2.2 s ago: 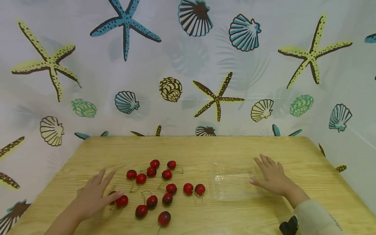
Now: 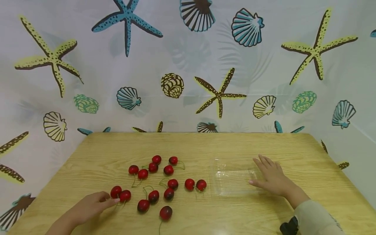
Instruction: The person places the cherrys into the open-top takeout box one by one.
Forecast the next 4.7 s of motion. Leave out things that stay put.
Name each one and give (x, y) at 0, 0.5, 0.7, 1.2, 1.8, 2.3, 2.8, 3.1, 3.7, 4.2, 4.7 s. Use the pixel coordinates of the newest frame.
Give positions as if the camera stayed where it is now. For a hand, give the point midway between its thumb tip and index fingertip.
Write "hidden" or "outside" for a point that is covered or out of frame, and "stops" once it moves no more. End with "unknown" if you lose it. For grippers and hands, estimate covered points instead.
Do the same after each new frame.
pair of red cherries: (120, 194) (120, 194) (120, 194) (120, 194) (123, 194) (123, 193) (123, 191) (127, 188) (138, 182) (151, 179) (164, 177)
left hand: (113, 191) (117, 195) (116, 197) (116, 195) (115, 191) (113, 188) (113, 185) (115, 181) (124, 176) (135, 173) (148, 171)

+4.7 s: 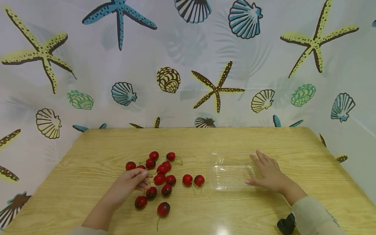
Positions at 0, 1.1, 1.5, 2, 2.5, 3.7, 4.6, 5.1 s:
pair of red cherries: (160, 174) (189, 169) (198, 167) (208, 167) (216, 169) (237, 167) (241, 170) (242, 173)
left hand: (145, 168) (169, 164) (177, 161) (186, 161) (194, 161) (214, 160) (220, 162) (222, 165)

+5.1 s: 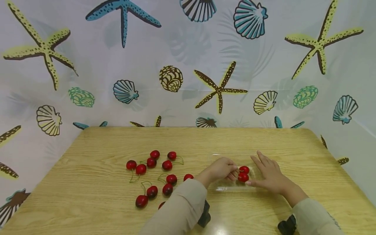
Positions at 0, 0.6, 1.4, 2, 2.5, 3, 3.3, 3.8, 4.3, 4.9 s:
pair of red cherries: (244, 174) (248, 177) stops
left hand: (223, 165) (224, 168) (225, 169) (225, 162) (222, 156) (218, 156) (213, 157) (203, 160) (194, 165) (174, 165)

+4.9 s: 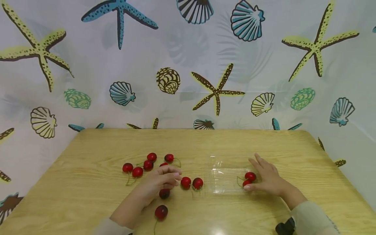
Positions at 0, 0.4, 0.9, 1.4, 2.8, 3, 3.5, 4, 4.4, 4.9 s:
left hand: (171, 167) (157, 167) (141, 167) (134, 166) (125, 170) (125, 172) (128, 173) (127, 174) (125, 174) (123, 170)

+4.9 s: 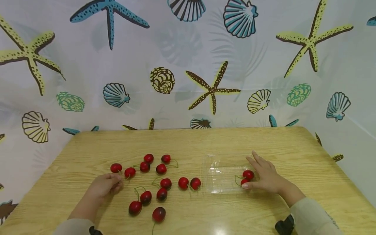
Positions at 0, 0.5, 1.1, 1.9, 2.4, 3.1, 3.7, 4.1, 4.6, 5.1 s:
pair of red cherries: (123, 170) (121, 168) (136, 160) (168, 158) (191, 161) (211, 163) (226, 165) (232, 166) (236, 167) (237, 169)
left hand: (120, 172) (119, 169) (131, 163) (157, 163) (177, 165) (195, 167) (209, 168) (215, 167) (218, 167) (218, 170)

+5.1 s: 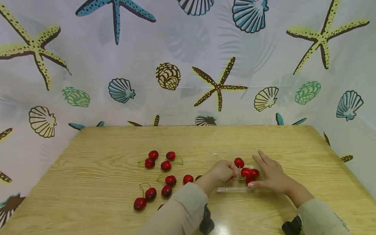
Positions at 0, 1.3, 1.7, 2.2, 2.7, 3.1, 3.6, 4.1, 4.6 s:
left hand: (223, 168) (221, 164) (222, 163) (221, 162) (221, 158) (211, 157) (196, 157) (183, 158) (171, 160)

